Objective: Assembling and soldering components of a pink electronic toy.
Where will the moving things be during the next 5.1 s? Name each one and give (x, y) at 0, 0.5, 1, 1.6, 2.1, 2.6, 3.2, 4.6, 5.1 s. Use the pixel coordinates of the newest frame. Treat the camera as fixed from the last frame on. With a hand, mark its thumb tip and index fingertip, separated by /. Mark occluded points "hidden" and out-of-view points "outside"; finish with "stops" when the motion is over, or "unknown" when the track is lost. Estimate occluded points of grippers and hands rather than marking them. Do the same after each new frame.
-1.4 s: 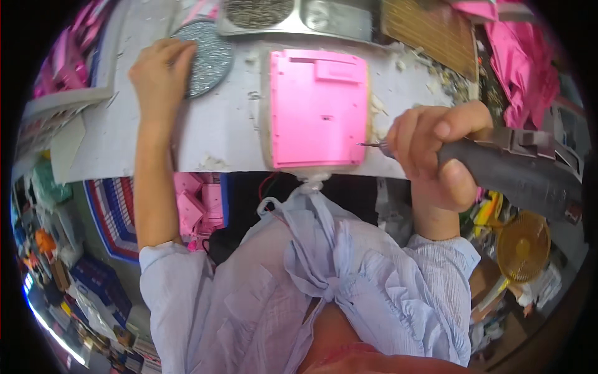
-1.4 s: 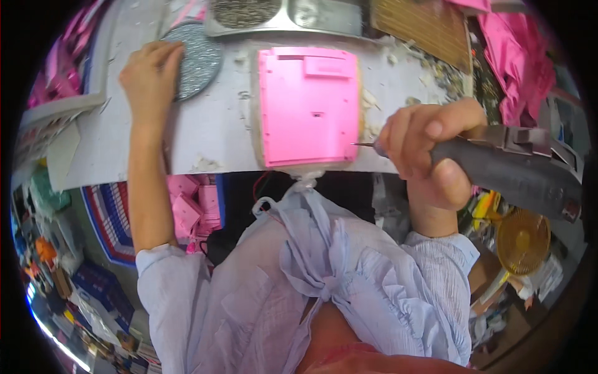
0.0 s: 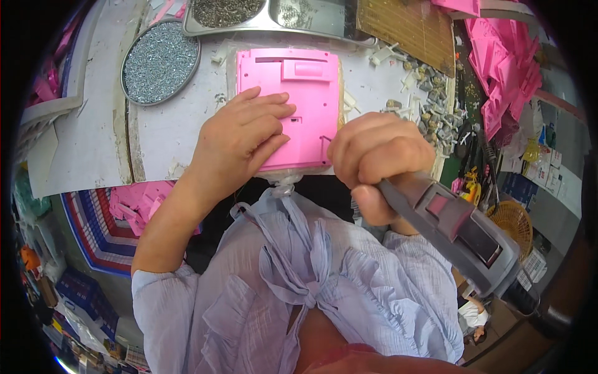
grey electric screwdriver: (439, 224) (431, 200) (450, 139) (437, 29) (466, 16) (491, 161) (485, 149) outside (414, 116)
left hand: (283, 137)/(274, 131) (282, 145)/(279, 138) (279, 149)/(284, 137) (287, 147)/(279, 145) (288, 138)/(285, 132) (285, 144)/(283, 138) (282, 147)/(279, 141) (266, 134)/(259, 133) (261, 139)/(254, 132)
right hand: (359, 191)/(373, 172) (345, 186)/(362, 165) (346, 124)/(363, 113) (349, 38)/(349, 26) (415, 26)/outside (451, 224)/(441, 143) (439, 208)/(414, 122) (219, 64)/(247, 46) (354, 209)/(291, 94)

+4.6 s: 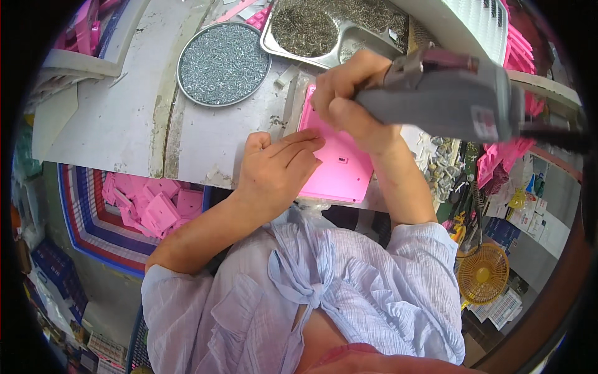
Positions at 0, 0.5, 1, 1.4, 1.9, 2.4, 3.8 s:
grey electric screwdriver: (430, 98) (474, 217) (450, 229) (421, 193) (421, 237) (409, 253) (462, 210)
left hand: (313, 166)/(309, 164) (309, 170)/(308, 164) (299, 185)/(298, 182) (264, 167)/(258, 170) (287, 177)/(285, 175) (291, 196)/(314, 170) (335, 163)/(353, 142)
right hand: (324, 108)/(345, 99) (439, 246)/(430, 190) (392, 238)/(385, 194) (336, 195)/(339, 164) (326, 226)/(330, 186) (330, 254)/(337, 221) (416, 195)/(421, 178)

